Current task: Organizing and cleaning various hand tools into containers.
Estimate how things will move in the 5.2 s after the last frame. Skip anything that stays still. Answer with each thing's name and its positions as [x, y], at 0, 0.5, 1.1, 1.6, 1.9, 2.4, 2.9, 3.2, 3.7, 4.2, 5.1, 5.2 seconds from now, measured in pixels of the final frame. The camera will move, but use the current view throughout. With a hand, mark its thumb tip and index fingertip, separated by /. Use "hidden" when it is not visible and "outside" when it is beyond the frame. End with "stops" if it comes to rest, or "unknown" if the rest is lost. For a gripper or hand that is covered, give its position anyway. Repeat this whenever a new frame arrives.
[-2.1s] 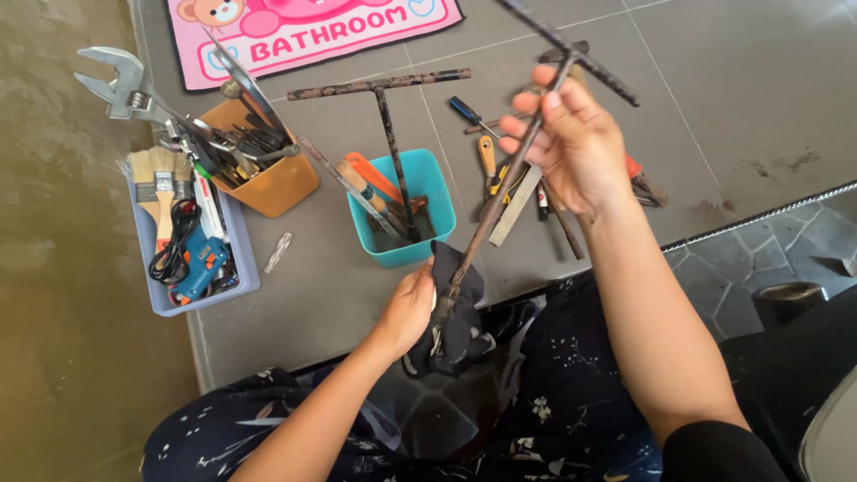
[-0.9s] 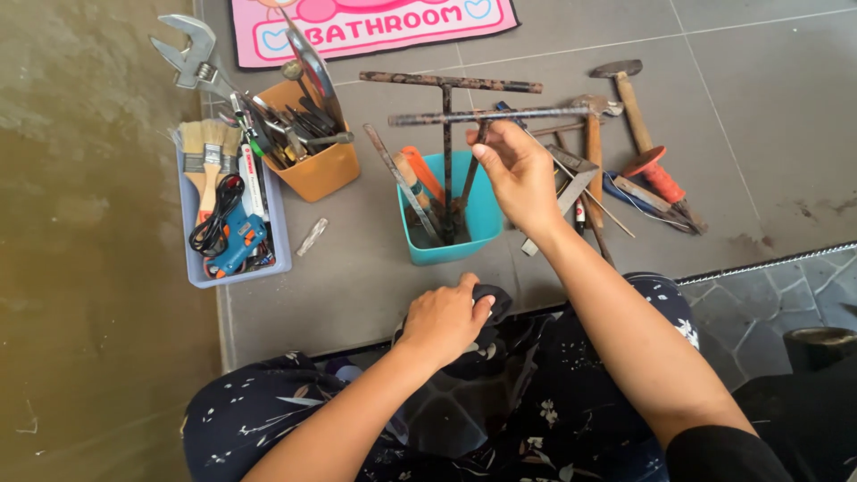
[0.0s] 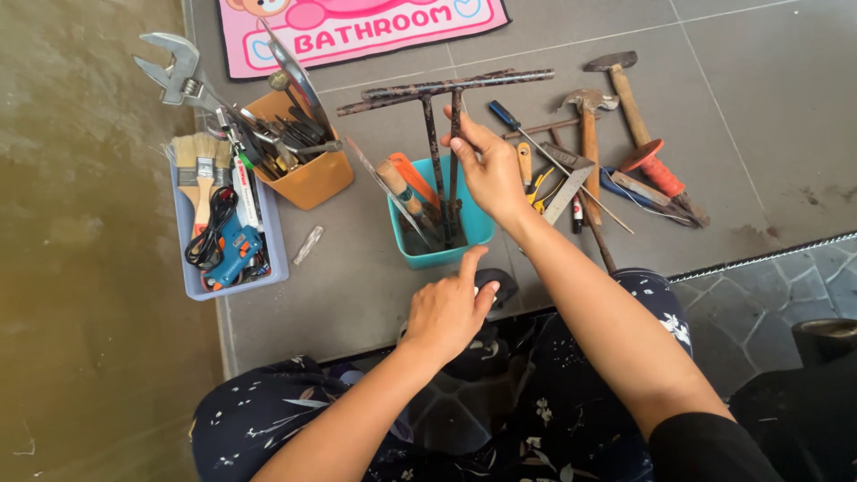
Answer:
mottled dark T-handle wrench: [455, 141] [448, 137] [445, 145] [438, 131] stops
black patterned cloth: [490, 305] [487, 306] [487, 306] [489, 298] [497, 287] [504, 280] [510, 283] [512, 279] [529, 282] [538, 301] [483, 337] [482, 336]
wooden-handled claw hammer: [589, 150] [589, 150] [589, 150] [589, 150] [589, 150] [592, 127] [614, 110] [654, 67] [656, 158] [588, 187] [417, 190] [410, 188]
left hand: [492, 286]/[477, 248] [490, 285]/[468, 240] [489, 285]/[466, 238] [490, 278]/[459, 222] [495, 274]/[469, 219] [505, 279]/[485, 223] [508, 280]/[489, 224] [511, 273]/[486, 246] [520, 246]/[523, 222] [552, 295]/[528, 270] [472, 335]/[461, 318] [471, 335]/[460, 318]
right hand: [453, 142]/[449, 105] [433, 162]/[430, 140] [431, 167]/[431, 132] [517, 162]/[514, 115] [598, 132]/[603, 122] [572, 144]/[586, 134] [596, 130]/[617, 120] [634, 88]/[642, 81] [667, 142]/[613, 151] [596, 183]/[540, 195] [427, 201]/[407, 187] [418, 201]/[404, 191]

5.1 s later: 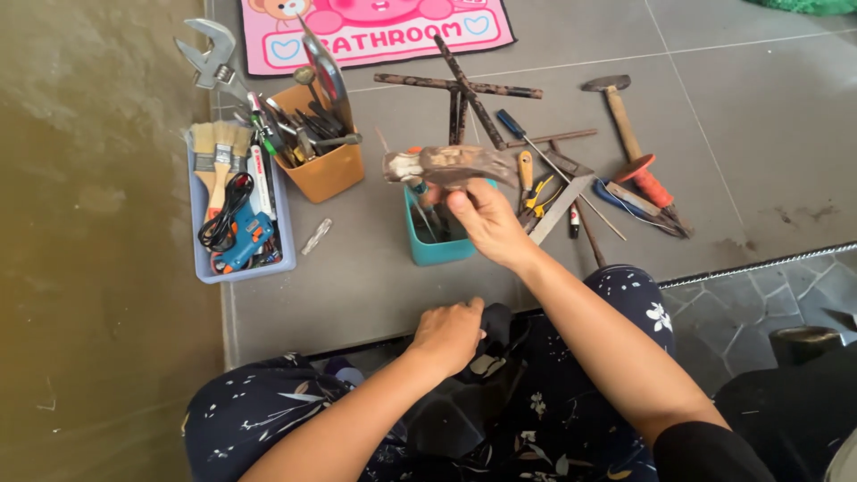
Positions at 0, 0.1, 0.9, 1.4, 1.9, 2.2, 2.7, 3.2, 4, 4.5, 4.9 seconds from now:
black patterned cloth: [493, 335] [492, 334] [483, 331] [482, 331] [482, 328] [483, 330] [489, 329] [488, 330] [489, 330] [524, 307] [533, 289]
wooden-handled claw hammer: [449, 185] [438, 185] [422, 220] [424, 228] stops
thin brown T-handle wrench: [573, 198] [573, 198] [573, 198] [573, 198] [573, 198] [573, 198] [605, 183] [590, 177] [608, 151] [698, 113] [734, 97]
left hand: [482, 333]/[472, 317] [481, 333]/[471, 316] [473, 321]/[462, 305] [471, 320]/[460, 302] [471, 319]/[461, 303] [471, 319]/[461, 303] [477, 317]/[468, 301] [477, 317]/[469, 300] [477, 317]/[470, 300] [532, 289]/[515, 269] [510, 239]/[535, 241]
right hand: [454, 197]/[433, 184] [443, 197]/[428, 189] [427, 240]/[413, 213] [436, 238]/[421, 206] [516, 194]/[505, 170] [609, 193]/[605, 189] [593, 230]/[593, 232] [572, 228]/[578, 232] [579, 213]/[589, 214] [615, 149]/[604, 153] [612, 156]/[599, 162]

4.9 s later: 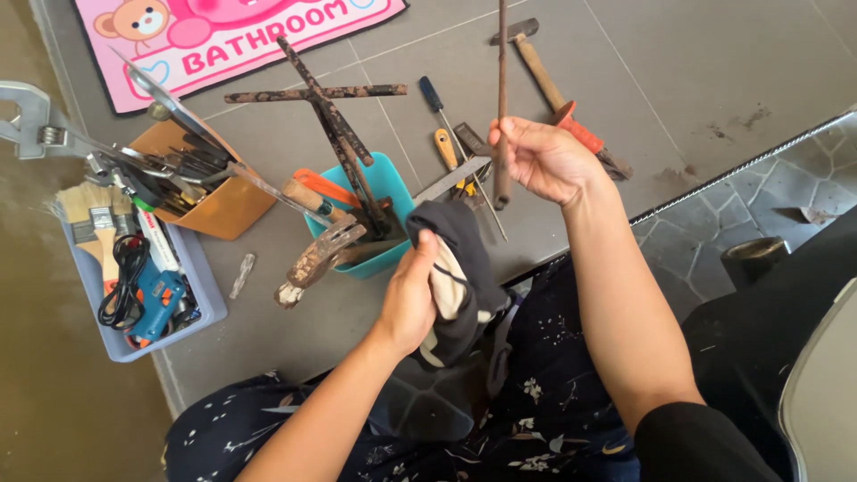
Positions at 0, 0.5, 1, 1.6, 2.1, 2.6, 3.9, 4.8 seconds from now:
mottled dark T-handle wrench: [344, 145] [344, 145] [344, 145] [344, 145] [344, 145] [344, 145] [344, 145] [324, 155]
mottled dark T-handle wrench: [335, 142] [335, 142] [335, 142] [335, 142] [335, 142] [335, 142] [335, 142] [314, 159]
black patterned cloth: [458, 281] [472, 274] [481, 283] [479, 293] [462, 288] [456, 316] stops
thin brown T-handle wrench: [502, 83] [495, 99] [507, 79] [548, 132] [540, 119] [340, 110] [338, 163] [326, 159]
left hand: [421, 235]/[451, 229] [428, 221]/[463, 218] [478, 234]/[479, 219] [479, 275]/[469, 259] [452, 260]/[438, 246] [430, 331]/[430, 315] [442, 342]/[443, 321] [447, 343]/[448, 327]
right hand: [509, 120]/[497, 129] [500, 139]/[486, 135] [494, 170]/[481, 162] [637, 58]/[610, 47] [705, 37]/[666, 19] [530, 37]/[520, 15] [335, 143]/[348, 94] [299, 132]/[298, 92]

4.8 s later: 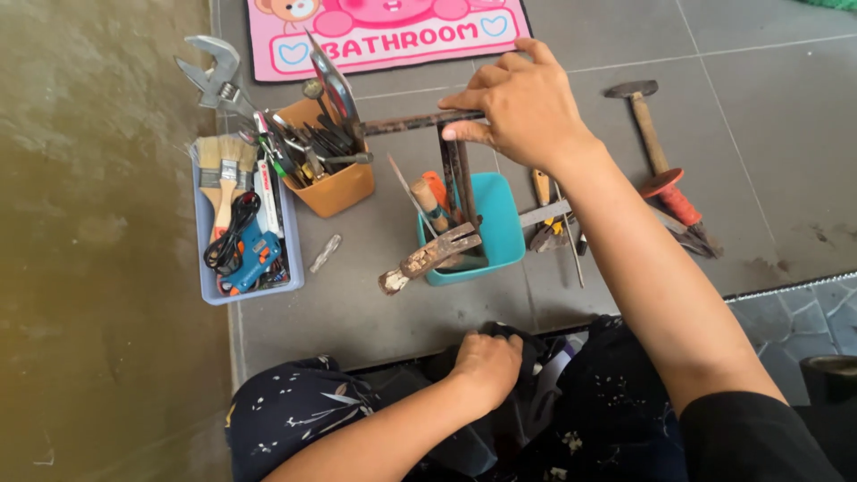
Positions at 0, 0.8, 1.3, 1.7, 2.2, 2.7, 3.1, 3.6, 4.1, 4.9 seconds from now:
black patterned cloth: [516, 348] [537, 335] [542, 330] [541, 325] [540, 322] [553, 316] [523, 301] [481, 320] [461, 342] [483, 359]
wooden-handled cross-peen hammer: [647, 129] [647, 129] [647, 129] [647, 129] [642, 125] [685, 82] [668, 86] [548, 256] [525, 285] [555, 219]
chisel with orange hand guard: [679, 204] [667, 183] [661, 191] [668, 202] [660, 198] stops
left hand: [503, 365]/[506, 350] [537, 308]/[528, 295] [536, 296]/[528, 279] [534, 297]/[527, 278] [531, 297]/[523, 279] [547, 284]/[543, 273] [478, 238]/[520, 230] [456, 276]/[426, 223] [398, 256]/[421, 240] [482, 324]/[482, 299]
right hand: [447, 138]/[452, 101] [652, 209]/[644, 202] [670, 164]/[663, 184] [651, 160]/[642, 181] [630, 183]/[651, 168] [671, 155]/[673, 143] [625, 134]/[637, 154] [588, 251]/[598, 245] [572, 284]/[576, 265] [542, 252]/[542, 215]

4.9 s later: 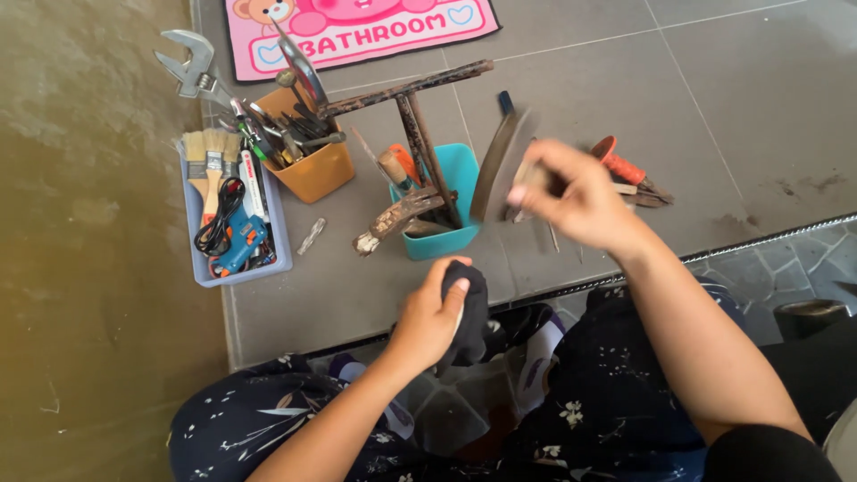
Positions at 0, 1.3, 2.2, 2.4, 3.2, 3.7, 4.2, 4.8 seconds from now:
black patterned cloth: [466, 315] [472, 307] [464, 312] [468, 312] [478, 307] [488, 302] [489, 308] [512, 299]
wooden-handled cross-peen hammer: [516, 171] [465, 205] [418, 220] [413, 224] [405, 228] stops
chisel with orange hand guard: [625, 169] [625, 169] [625, 169] [625, 169] [609, 174] [613, 157] [586, 130] [509, 193]
left hand: [463, 282]/[463, 260] [476, 296]/[468, 267] [468, 294]/[461, 269] [472, 293]/[465, 268] [485, 291]/[475, 264] [494, 281]/[483, 259] [468, 249]/[481, 244] [512, 266]/[503, 242]
right hand: [509, 205]/[507, 173] [471, 220]/[460, 184] [426, 241]/[422, 215] [433, 236]/[430, 219] [614, 177]/[618, 155] [602, 166]/[606, 148] [608, 121]/[595, 91] [528, 179]/[505, 156]

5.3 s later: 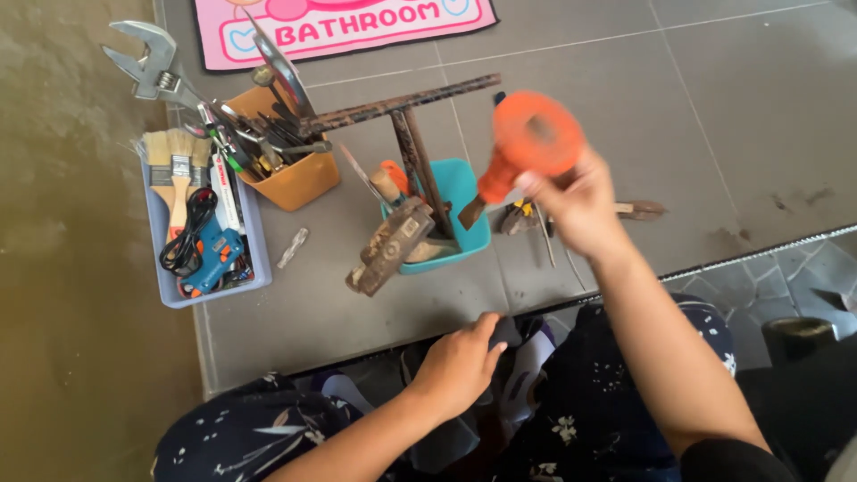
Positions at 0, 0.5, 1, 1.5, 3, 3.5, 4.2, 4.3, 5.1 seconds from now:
black patterned cloth: [503, 337] [497, 311] [498, 311] [498, 315] [492, 304] [486, 317] stops
chisel with orange hand guard: [512, 163] [461, 188] [449, 186] [453, 189] [446, 211] stops
metal try square: [531, 190] [531, 190] [531, 190] [531, 190] [592, 156] [485, 206] [451, 250] [446, 257] [459, 233]
left hand: [503, 347]/[495, 321] [490, 326]/[489, 297] [490, 323]/[490, 295] [488, 326]/[489, 301] [491, 300]/[475, 276] [482, 319]/[474, 292] [482, 325]/[475, 294] stops
right hand: [520, 176]/[528, 126] [471, 216]/[467, 174] [444, 259]/[440, 178] [456, 208]/[453, 177] [633, 110]/[627, 90] [521, 194]/[508, 181] [471, 249]/[452, 234] [470, 253]/[452, 239] [489, 235]/[476, 217]

